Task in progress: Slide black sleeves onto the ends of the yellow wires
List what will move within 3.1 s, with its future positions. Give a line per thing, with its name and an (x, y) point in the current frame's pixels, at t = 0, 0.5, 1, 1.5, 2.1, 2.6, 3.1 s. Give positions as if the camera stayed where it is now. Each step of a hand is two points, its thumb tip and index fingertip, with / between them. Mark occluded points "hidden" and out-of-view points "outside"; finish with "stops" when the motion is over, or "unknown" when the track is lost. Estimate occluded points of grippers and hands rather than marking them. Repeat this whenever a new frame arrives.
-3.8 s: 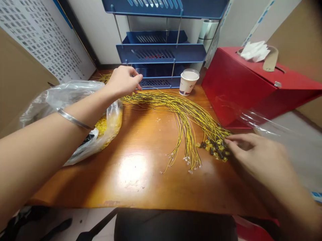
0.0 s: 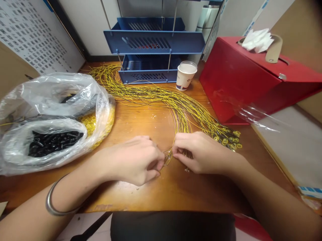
yellow wire with white connector: (169, 154) (165, 153) (168, 152) (171, 142) (173, 152) (160, 152) (172, 134)
left hand: (159, 172)/(156, 174) (150, 161)/(152, 163) (158, 160)/(156, 160) (163, 136)/(168, 145) (174, 150)/(177, 150) (173, 146)/(174, 148) (170, 141)/(173, 130)
right hand: (178, 152)/(179, 157) (175, 156)/(170, 151) (173, 156)/(173, 152) (177, 145)/(177, 146) (170, 167)/(171, 168) (173, 149)/(166, 150) (176, 142)/(170, 143)

